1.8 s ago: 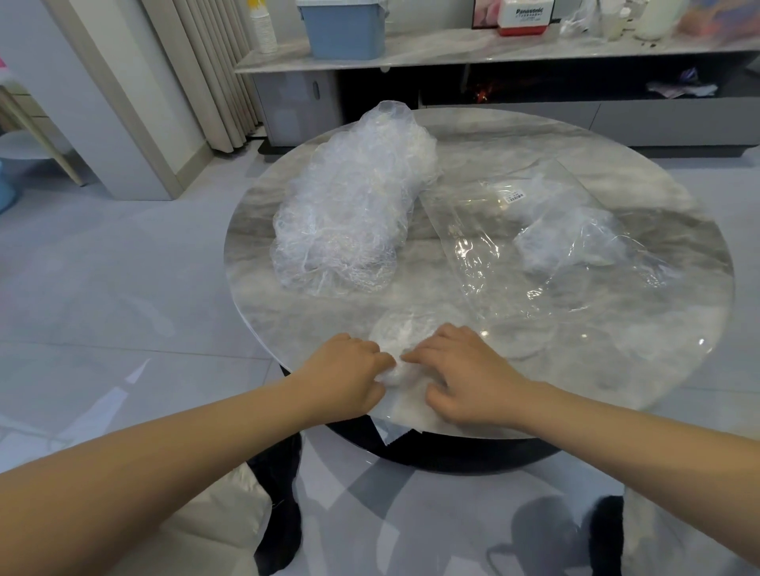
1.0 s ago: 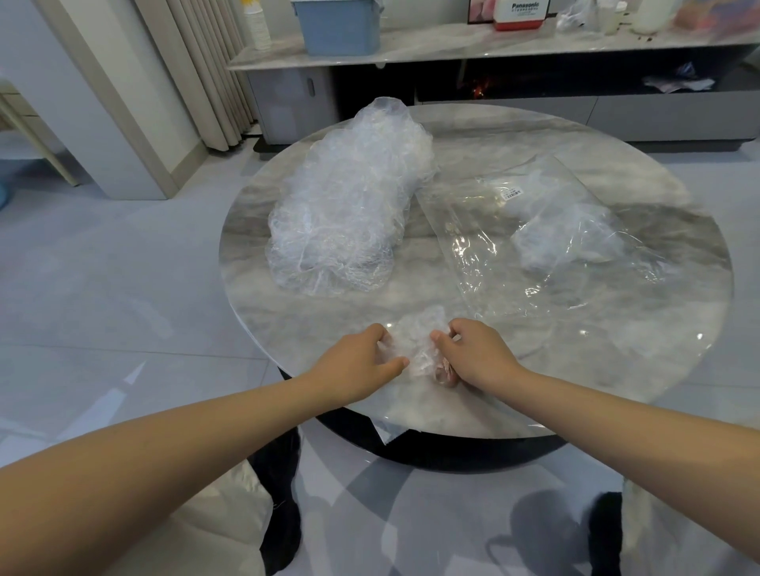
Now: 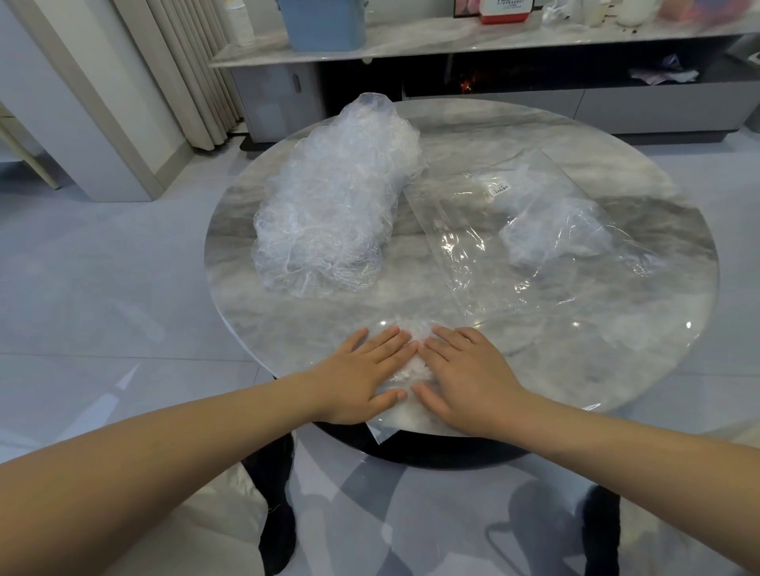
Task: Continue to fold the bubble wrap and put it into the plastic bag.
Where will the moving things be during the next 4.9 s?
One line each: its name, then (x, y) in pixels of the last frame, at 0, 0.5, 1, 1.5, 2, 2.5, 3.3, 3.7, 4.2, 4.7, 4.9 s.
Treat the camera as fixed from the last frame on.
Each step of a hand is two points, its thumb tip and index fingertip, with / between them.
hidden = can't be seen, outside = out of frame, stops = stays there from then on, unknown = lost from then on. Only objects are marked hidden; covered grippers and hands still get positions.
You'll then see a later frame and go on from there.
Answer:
clear bubble wrap piece: (411, 356) (418, 351) (419, 355) (420, 374) (421, 369) (429, 356) (542, 277) (542, 306) (555, 280) (589, 264) (579, 258)
clear plastic bag with label: (525, 233) (525, 233) (525, 233) (525, 233) (525, 233) (525, 233) (525, 233) (531, 229) (540, 230) (544, 272) (540, 272)
left hand: (406, 389)/(416, 339) (411, 345)/(384, 365) (400, 353)/(409, 323) (424, 398)/(419, 333) (423, 375)/(422, 336) (420, 360)/(423, 337) (482, 289)/(479, 274) (504, 317)/(491, 258) (504, 259)/(495, 261) (509, 311)/(500, 304) (499, 310)/(489, 303)
right hand: (418, 383)/(431, 361) (427, 340)/(445, 358) (429, 337)/(433, 321) (431, 374)/(441, 364) (421, 361)/(418, 350) (432, 356)/(435, 350) (558, 282)/(571, 284) (563, 302)/(573, 307) (571, 284)/(569, 286) (566, 278)/(586, 269) (558, 281)/(553, 270)

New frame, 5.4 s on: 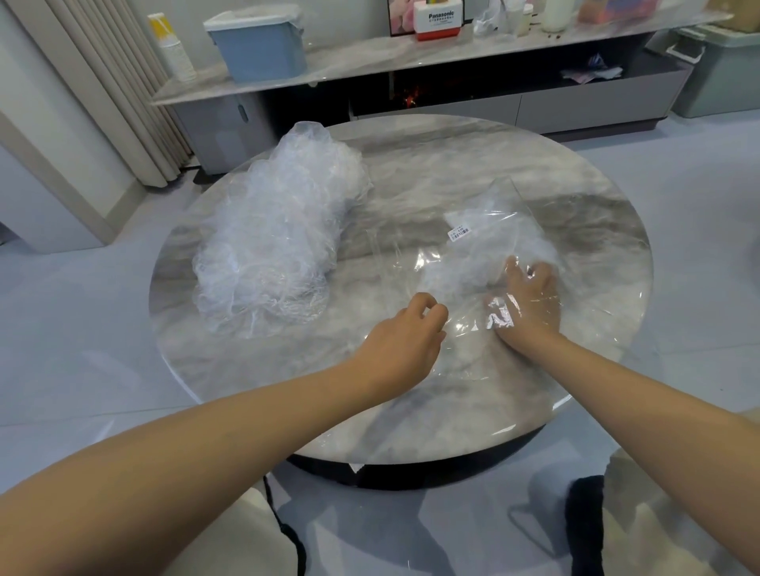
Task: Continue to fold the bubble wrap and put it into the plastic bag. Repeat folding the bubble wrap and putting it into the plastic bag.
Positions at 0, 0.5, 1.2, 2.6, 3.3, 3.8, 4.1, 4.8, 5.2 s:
clear bubble wrap piece: hidden hidden hidden (283, 315) (297, 363) (310, 374) (316, 367) (329, 376) (329, 389)
clear plastic bag with label: (477, 276) (477, 277) (477, 272) (468, 255) stops
left hand: (439, 327)/(432, 320) (446, 328)/(439, 321) (435, 308)/(428, 297) (324, 346)/(324, 310) (296, 428)/(301, 369) (303, 405)/(304, 417) (280, 378)/(274, 409) (274, 385)/(291, 355) (314, 410)/(323, 357)
right hand: (496, 303)/(511, 261) (483, 299)/(475, 271) (474, 326)/(471, 280) (339, 341)/(311, 303) (374, 405)/(370, 399) (316, 413)/(349, 404) (347, 371)/(366, 369) (359, 357)/(353, 338) (357, 385)/(331, 355)

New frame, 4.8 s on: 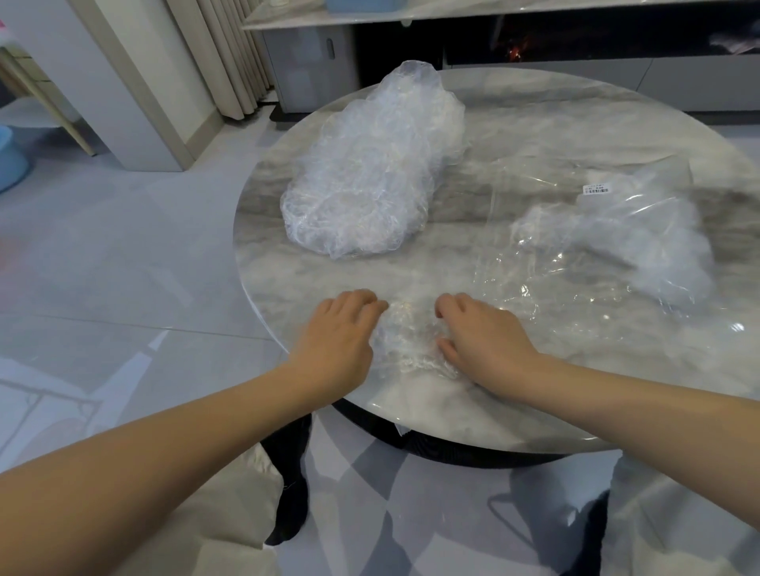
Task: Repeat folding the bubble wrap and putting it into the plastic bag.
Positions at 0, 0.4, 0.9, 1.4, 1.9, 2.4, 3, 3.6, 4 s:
clear bubble wrap piece: (411, 341) (409, 353) (409, 366) (409, 343) (408, 343) (420, 351) (412, 352) (415, 351) (421, 344)
left hand: (357, 338)/(374, 311) (396, 372)/(406, 320) (365, 349)/(394, 333) (398, 398)/(428, 340) (392, 321)/(387, 336) (409, 364)/(418, 340) (413, 402)/(427, 337) (418, 388)/(416, 358) (408, 345)/(401, 348)
right hand: (444, 328)/(440, 307) (438, 356)/(414, 319) (451, 381)/(429, 362) (435, 350)/(442, 358) (418, 347)/(430, 337) (427, 342)/(439, 326) (430, 340)/(425, 328) (448, 365)/(446, 367) (423, 328)/(433, 326)

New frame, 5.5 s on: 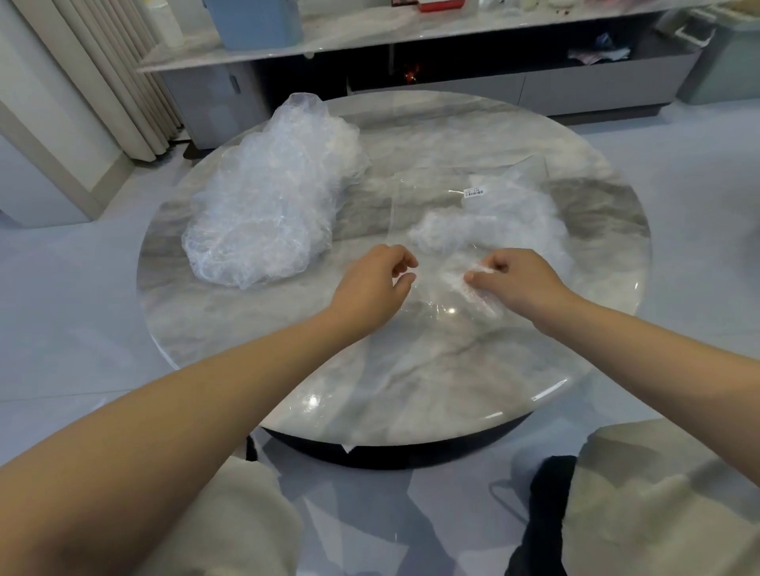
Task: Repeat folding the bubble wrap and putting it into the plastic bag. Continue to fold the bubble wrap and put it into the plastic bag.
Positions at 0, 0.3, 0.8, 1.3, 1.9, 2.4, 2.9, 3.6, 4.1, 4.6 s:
clear bubble wrap piece: (470, 286) (483, 274) (485, 346) (483, 304) (478, 244) (459, 237) stops
clear bubble wrap piece: hidden hidden hidden hidden hidden hidden hidden (295, 285) (284, 290) (296, 370)
clear plastic bag with label: (481, 240) (481, 240) (486, 240) (482, 244) (453, 233) (457, 227) (457, 218) stops
left hand: (410, 271)/(413, 264) (434, 282)/(437, 273) (437, 307)/(421, 270) (435, 274)/(425, 278) (423, 275)/(413, 275) (418, 288)/(405, 277) (330, 269)/(320, 228) (318, 319)/(321, 277) (291, 300)/(298, 294) (303, 406)/(309, 372)
right hand: (465, 274)/(479, 282) (485, 255)/(498, 266) (469, 321)/(481, 330) (480, 279)/(484, 285) (499, 244)/(496, 236) (479, 282)/(471, 278) (405, 271)/(397, 268) (351, 294)/(335, 278) (330, 317)/(315, 286) (331, 373)/(336, 372)

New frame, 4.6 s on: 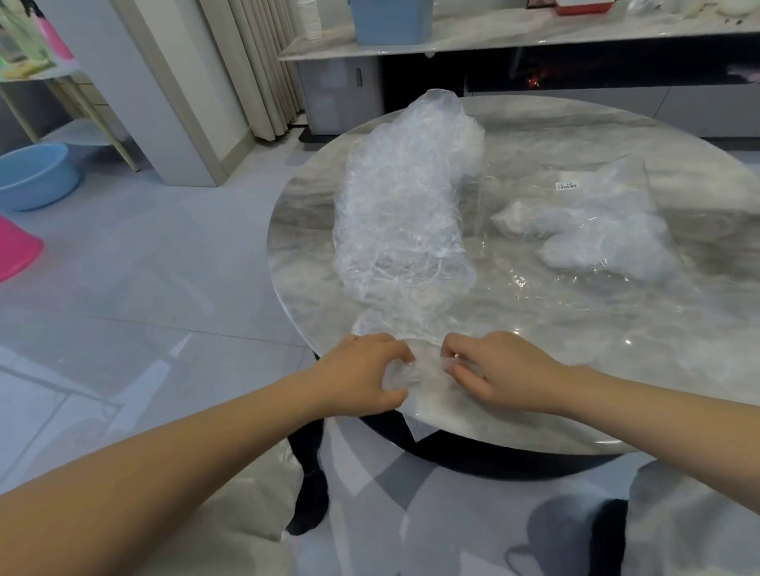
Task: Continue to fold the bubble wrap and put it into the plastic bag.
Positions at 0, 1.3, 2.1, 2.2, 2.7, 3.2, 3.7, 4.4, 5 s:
clear bubble wrap piece: (406, 350) (428, 353) (446, 370) (445, 372) (445, 356) (445, 348) (450, 352) stops
left hand: (408, 385)/(415, 355) (387, 323)/(380, 316) (430, 381)/(447, 338) (428, 393)/(450, 345) (459, 407)/(462, 361) (437, 323)/(420, 350) (433, 329)/(424, 319) (446, 376)/(453, 326) (453, 380)/(454, 329)
right hand: (441, 360)/(443, 361) (498, 362)/(470, 342) (477, 405)/(476, 404) (469, 400)/(479, 408) (455, 363)/(488, 388) (452, 374)/(488, 377) (456, 351)/(487, 375) (465, 375)/(463, 342) (471, 382)/(468, 376)

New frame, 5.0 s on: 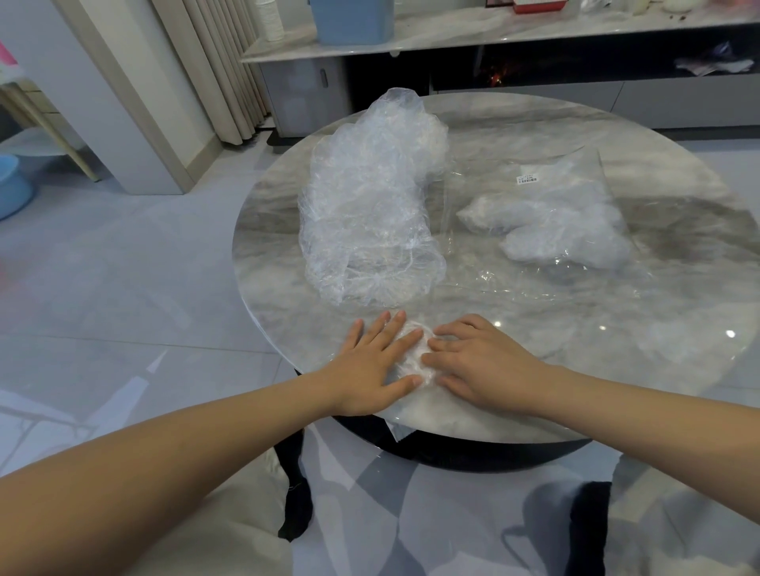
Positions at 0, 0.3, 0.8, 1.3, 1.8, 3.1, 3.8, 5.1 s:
clear bubble wrap piece: (416, 354) (418, 351) (423, 344) (419, 353) (416, 362) (463, 318) (527, 296) (544, 285)
left hand: (422, 375)/(422, 325) (429, 373)/(424, 344) (419, 334)/(387, 351) (403, 348)/(407, 333) (421, 398)/(418, 332) (465, 328)/(456, 304) (484, 282)/(485, 285) (502, 253)/(493, 248)
right hand: (439, 377)/(437, 371) (434, 355)/(451, 368) (418, 351)/(453, 350) (416, 345)/(443, 354) (430, 365)/(430, 342) (463, 323)/(473, 326) (533, 289)/(552, 299) (552, 283)/(558, 288)

